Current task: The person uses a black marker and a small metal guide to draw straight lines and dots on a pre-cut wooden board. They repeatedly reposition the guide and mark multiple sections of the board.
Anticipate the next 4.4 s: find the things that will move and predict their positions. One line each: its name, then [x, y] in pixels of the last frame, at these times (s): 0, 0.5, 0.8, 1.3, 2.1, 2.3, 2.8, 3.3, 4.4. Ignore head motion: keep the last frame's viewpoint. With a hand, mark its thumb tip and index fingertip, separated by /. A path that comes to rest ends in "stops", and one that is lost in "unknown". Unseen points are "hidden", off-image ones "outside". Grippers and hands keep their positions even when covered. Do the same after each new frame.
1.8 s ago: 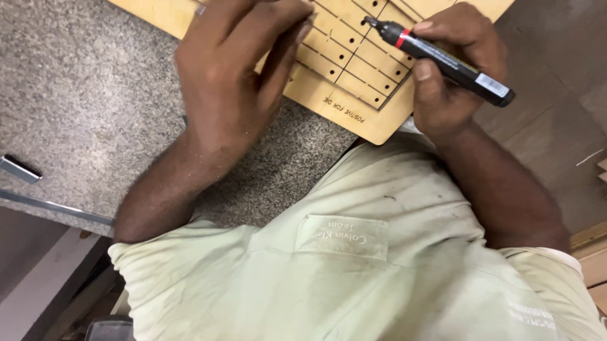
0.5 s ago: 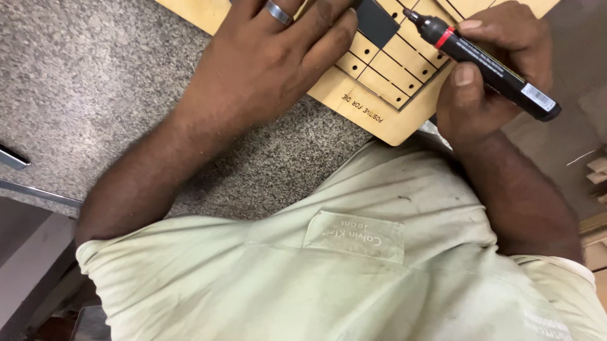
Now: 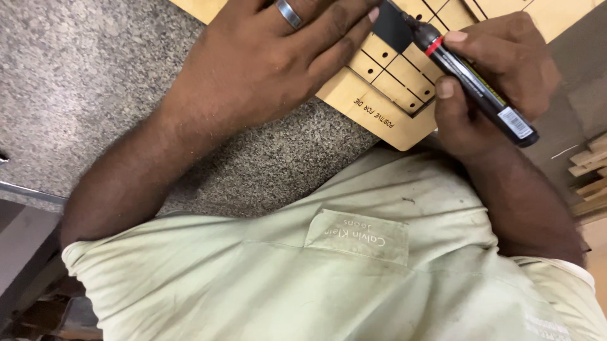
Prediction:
black marker with red band: [471, 81] [462, 79] [464, 78] [454, 80] [523, 89] [536, 84] [520, 83] [531, 82] [527, 96]
dark flat metal guide strip: [389, 26] [388, 28] [388, 29] [383, 30] [400, 50] [346, 75] [215, 135] [251, 130] hidden
left hand: [325, 56]/[350, 17] [325, 42]/[354, 5] [324, 39]/[354, 6] [319, 42]/[350, 7] [389, 20]/outside [368, 47]/[371, 30] [198, 95]/[180, 76] [240, 136]/[229, 94] unknown
right hand: [440, 72]/[458, 41] [434, 75]/[447, 40] [434, 74]/[449, 37] [427, 77]/[436, 45] [500, 97]/[514, 53] [509, 89]/[521, 51] [500, 85]/[514, 42] [509, 91]/[524, 39] [501, 89]/[509, 55]

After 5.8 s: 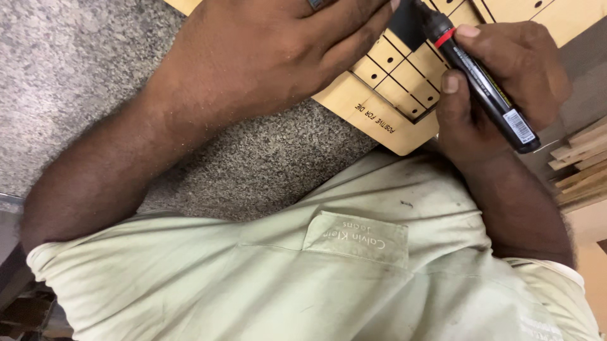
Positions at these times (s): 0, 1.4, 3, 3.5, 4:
black marker with red band: [482, 80] [527, 106] [489, 84] [488, 92] [485, 95]
dark flat metal guide strip: [407, 26] [428, 55] hidden hidden hidden
left hand: [332, 43]/[372, 1] [406, 12]/outside unknown
right hand: [448, 67]/[470, 39] [504, 107]/[518, 68] [472, 92]/[482, 38] [466, 92]/[464, 57] [458, 94]/[458, 66]

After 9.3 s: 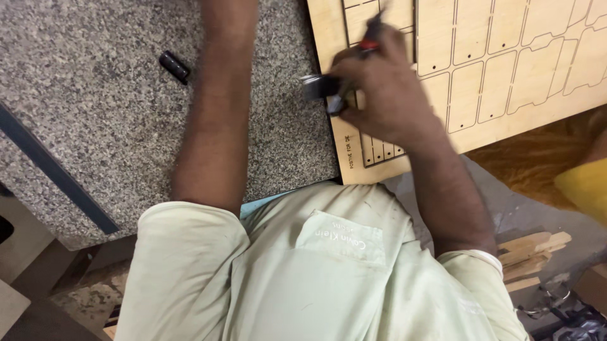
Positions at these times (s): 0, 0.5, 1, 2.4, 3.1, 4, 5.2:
black marker with red band: [358, 59] [363, 59] [478, 119] [468, 119] [465, 112] [470, 110] [463, 107]
bunch of long dark metal strips: [322, 87] [287, 74] stops
right hand: [337, 104]/[336, 69] [324, 94]/[345, 62] [458, 134]/[464, 101] [454, 114]/[468, 88] [451, 107]/[456, 81] [462, 109]/[456, 81] [462, 109]/[453, 81]

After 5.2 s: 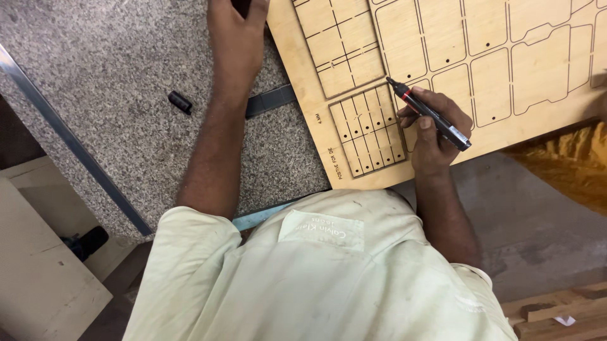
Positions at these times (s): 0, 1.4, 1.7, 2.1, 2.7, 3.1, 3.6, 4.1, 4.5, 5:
stack of short grey metal plates: [242, 7] [264, 9] [268, 8] [268, 10] [261, 9] [259, 7] [256, 3] outside outside outside
small dark metal plate: hidden hidden hidden hidden hidden hidden hidden outside [322, 40] [331, 49]
left hand: outside [277, 15]/outside [282, 15]/outside [287, 13]/outside [281, 3]/outside [281, 2]/outside outside [296, 5]/outside [328, 53]/[317, 26] [335, 60]/[330, 41]

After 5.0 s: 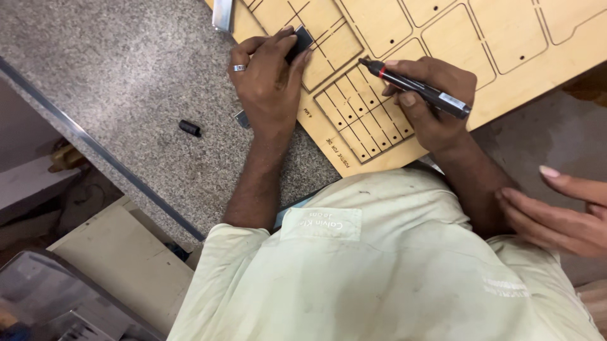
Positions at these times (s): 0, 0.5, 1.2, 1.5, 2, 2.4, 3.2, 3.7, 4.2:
black marker with red band: [415, 88] [416, 87] [429, 84] [430, 84] [421, 88] [419, 85] stops
small dark metal plate: [298, 44] [300, 51] [307, 45] [310, 45] stops
left hand: [307, 52]/[292, 37] [308, 58]/[299, 43] [317, 60]/[304, 46] [320, 55]/[304, 43] [320, 57]/[305, 46] [320, 55]/[306, 46] [321, 52]/[307, 43] stops
right hand: [399, 90]/[392, 64] [400, 98]/[397, 71] [410, 92]/[408, 63] [410, 91]/[409, 64] [408, 96]/[397, 69] [409, 96]/[397, 66] stops

